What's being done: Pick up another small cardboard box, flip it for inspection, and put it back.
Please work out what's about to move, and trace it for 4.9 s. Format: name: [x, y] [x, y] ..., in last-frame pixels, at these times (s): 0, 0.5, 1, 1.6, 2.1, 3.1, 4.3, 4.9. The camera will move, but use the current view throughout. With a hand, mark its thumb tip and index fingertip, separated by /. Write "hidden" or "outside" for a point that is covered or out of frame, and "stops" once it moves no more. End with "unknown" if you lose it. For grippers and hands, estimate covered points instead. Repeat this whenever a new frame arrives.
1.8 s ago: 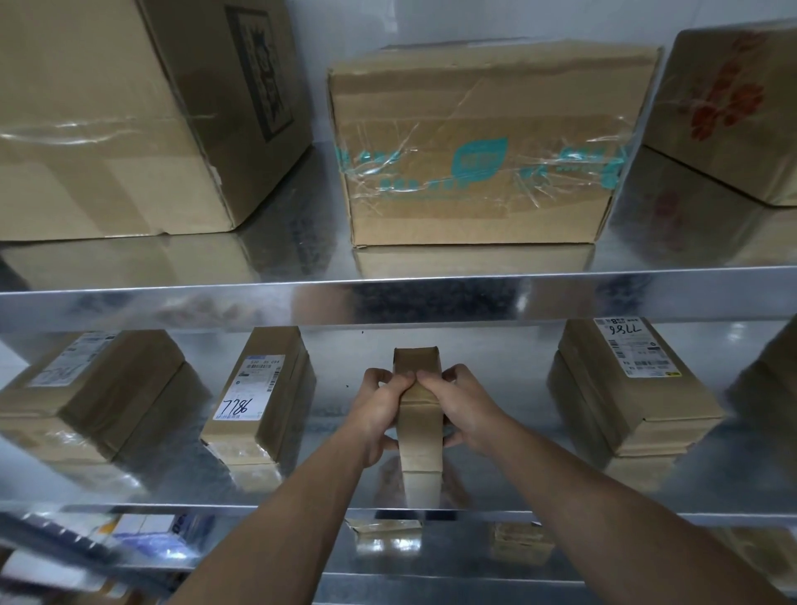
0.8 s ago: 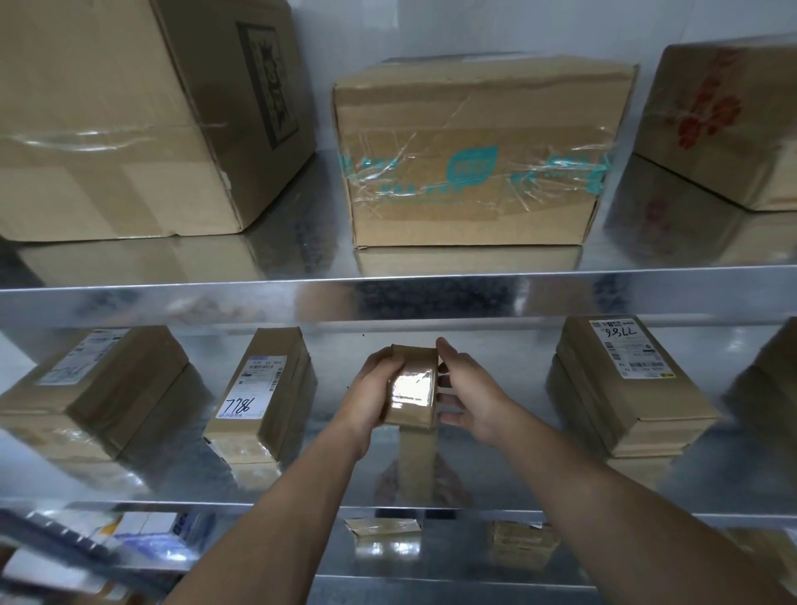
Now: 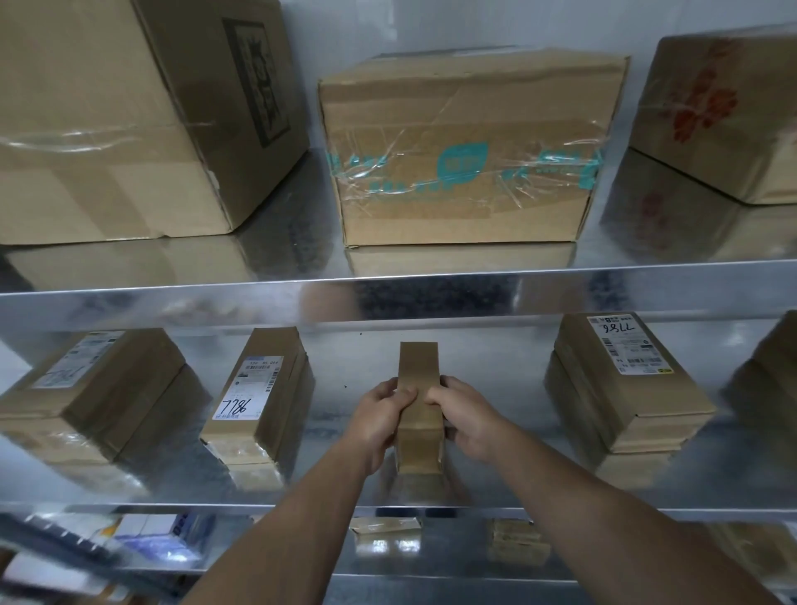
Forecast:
small flat cardboard box with label: [420, 403] [422, 417] [421, 416] [421, 416] [422, 401] [413, 387] [415, 400] [414, 400]
left hand: [414, 390]/[412, 380] [417, 407]/[411, 389] [416, 409]/[413, 386] [414, 409]/[415, 389] [387, 396]/[383, 395] [388, 390]/[390, 379] [387, 392]/[415, 403] [388, 387]/[411, 399]
right hand: [424, 401]/[415, 389] [420, 404]/[427, 390] [417, 407]/[420, 393] [419, 408]/[414, 395] [435, 401]/[427, 382] [447, 384]/[432, 383] [433, 411]/[421, 416] [438, 403]/[426, 410]

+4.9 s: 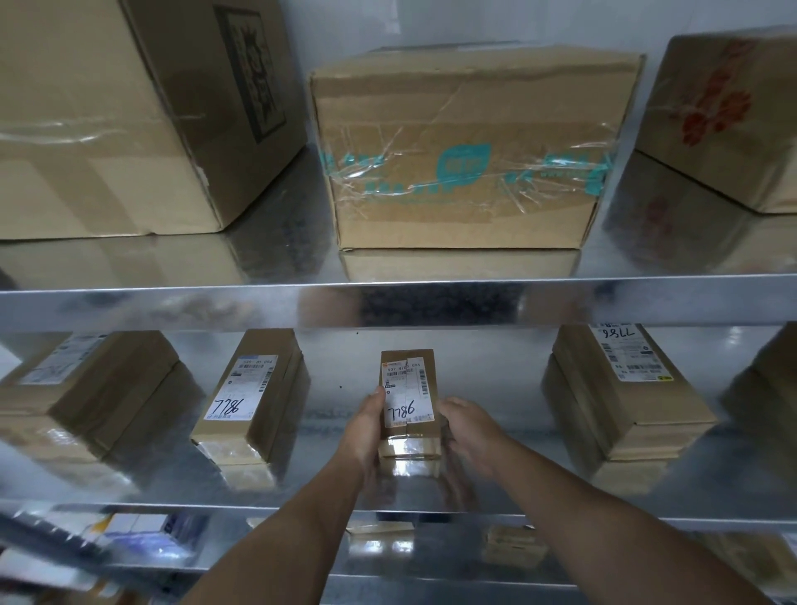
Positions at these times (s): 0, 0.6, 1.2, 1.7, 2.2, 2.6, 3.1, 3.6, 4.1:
left hand: [384, 390]/[406, 403] [433, 416]/[432, 442] [554, 396]/[561, 417] [622, 367]/[616, 369] [627, 377]/[656, 391] [623, 386]/[660, 406] [619, 380]/[655, 402] [599, 386]/[619, 401] [597, 375]/[620, 391]
right hand: [434, 406]/[422, 413] [468, 410]/[458, 430] [596, 372]/[588, 396] [721, 366]/[690, 374] [693, 388]/[663, 404] [682, 380]/[648, 404] [685, 381]/[646, 407] [709, 382]/[669, 407] [715, 361]/[674, 377]

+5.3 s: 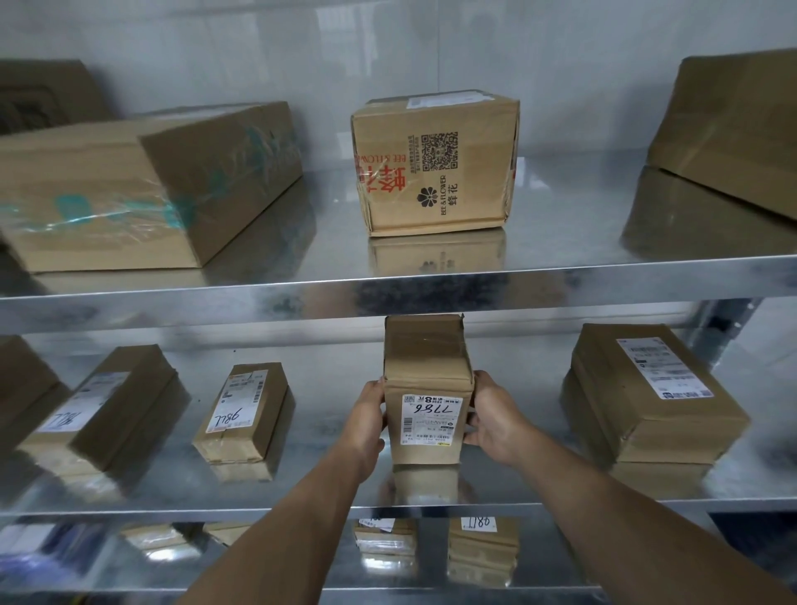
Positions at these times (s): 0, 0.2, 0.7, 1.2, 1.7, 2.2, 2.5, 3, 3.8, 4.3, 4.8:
long cardboard box marked DS-5B: [427, 390] [426, 390] [424, 378] [418, 381] [421, 383] [422, 401] [422, 403] [423, 405] [424, 404] [425, 407] [432, 411]
left hand: [381, 379]/[399, 386] [381, 379]/[400, 385] [379, 385]/[397, 384] [375, 367]/[397, 371] [368, 362]/[394, 372] [378, 377]/[390, 393] [377, 378]/[390, 393] [371, 392]/[390, 397] [362, 379]/[385, 392] [369, 371]/[393, 383] [374, 372]/[395, 384]
right hand: [465, 375]/[450, 382] [465, 374]/[450, 381] [462, 369]/[447, 376] [467, 355]/[449, 371] [462, 354]/[449, 365] [453, 369]/[440, 380] [453, 371]/[440, 383] [454, 373]/[439, 388] [471, 380]/[465, 369] [462, 371]/[441, 390] [469, 377]/[443, 403]

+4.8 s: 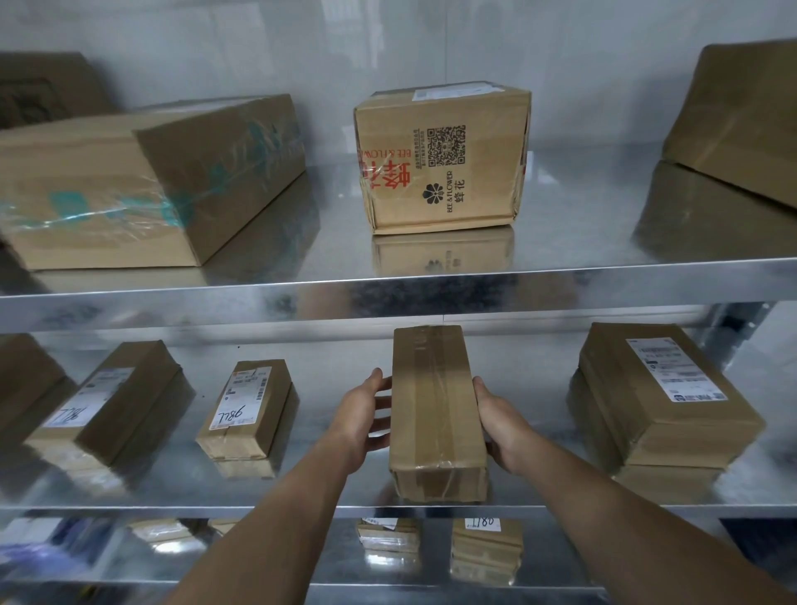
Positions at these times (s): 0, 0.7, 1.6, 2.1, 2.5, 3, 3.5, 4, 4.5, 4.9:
long cardboard box marked DS-5B: [436, 412] [435, 408] [433, 406] [436, 409] [431, 409] [427, 408] [435, 410] [434, 411] [430, 399] [431, 387]
left hand: [377, 372]/[399, 384] [383, 372]/[399, 375] [372, 386]/[391, 396] [376, 373]/[399, 382] [387, 373]/[398, 393] [392, 366]/[404, 401] [385, 381]/[400, 392] [392, 382]/[408, 391] [387, 368]/[395, 371] [386, 376]/[397, 374]
right hand: [474, 377]/[448, 403] [473, 375]/[447, 405] [474, 366]/[455, 393] [477, 397]/[453, 405] [474, 387]/[463, 390] [455, 382]/[457, 379] [470, 393]/[448, 397] [470, 394]/[460, 397] [465, 373]/[450, 367] [468, 375]/[457, 362]

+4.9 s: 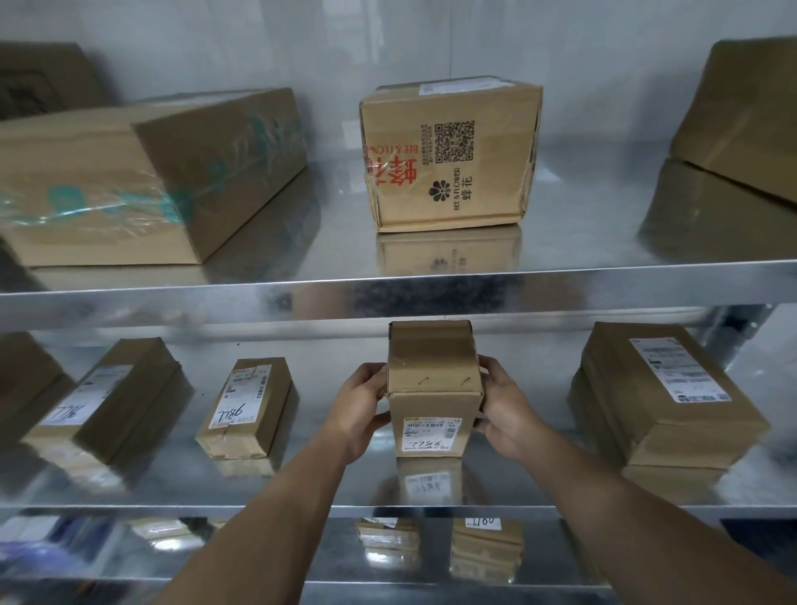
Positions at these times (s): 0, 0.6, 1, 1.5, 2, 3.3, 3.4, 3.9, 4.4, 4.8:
long cardboard box marked DS-5B: [433, 387] [434, 380] [429, 390] [436, 390] [433, 384] [431, 390] [430, 391] [432, 395] [433, 397] [434, 413]
left hand: [389, 375]/[399, 374] [390, 385]/[399, 367] [382, 404]/[399, 383] [379, 395]/[377, 377] [369, 373]/[369, 365] [391, 374]/[406, 393] [386, 385]/[399, 392] [391, 385]/[398, 379] [401, 380]/[401, 372] [418, 399]/[410, 389]
right hand: [471, 374]/[460, 361] [479, 376]/[465, 361] [468, 354]/[458, 369] [482, 372]/[473, 363] [484, 360]/[477, 348] [462, 354]/[442, 369] [468, 364]/[449, 374] [472, 384]/[459, 378] [470, 377]/[451, 392] [442, 407]/[441, 415]

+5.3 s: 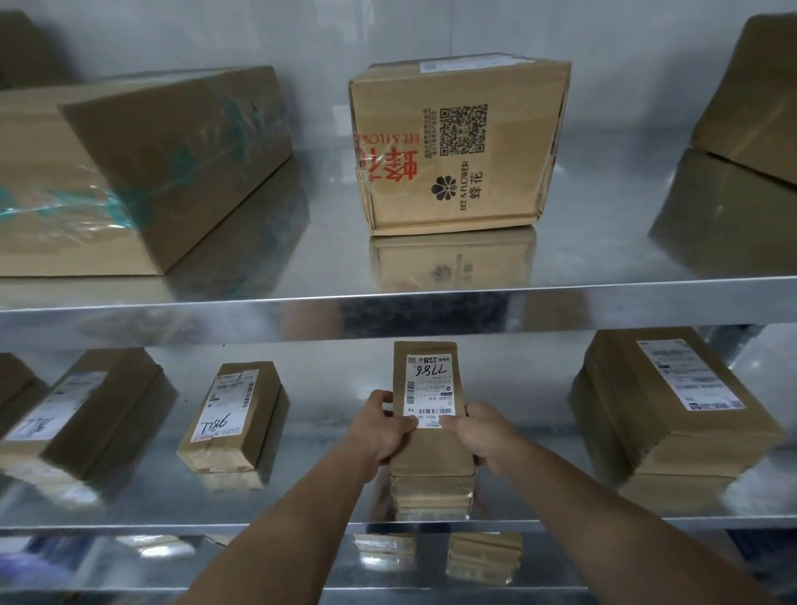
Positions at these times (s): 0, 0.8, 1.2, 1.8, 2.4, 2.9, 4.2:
long cardboard box marked DS-5B: [431, 422] [432, 421] [433, 413] [419, 411] [425, 420] [426, 429] [425, 403]
left hand: [412, 418]/[399, 398] [414, 417]/[400, 396] [395, 387]/[389, 385] [375, 401]/[389, 410] [403, 403]/[397, 403] [404, 411]/[397, 411] [401, 399]/[396, 401]
right hand: [439, 418]/[437, 416] [441, 417]/[439, 418] [447, 412]/[439, 418] [450, 408]/[448, 384] [425, 403]/[440, 408] [437, 414]/[443, 411] [444, 384]/[445, 398]

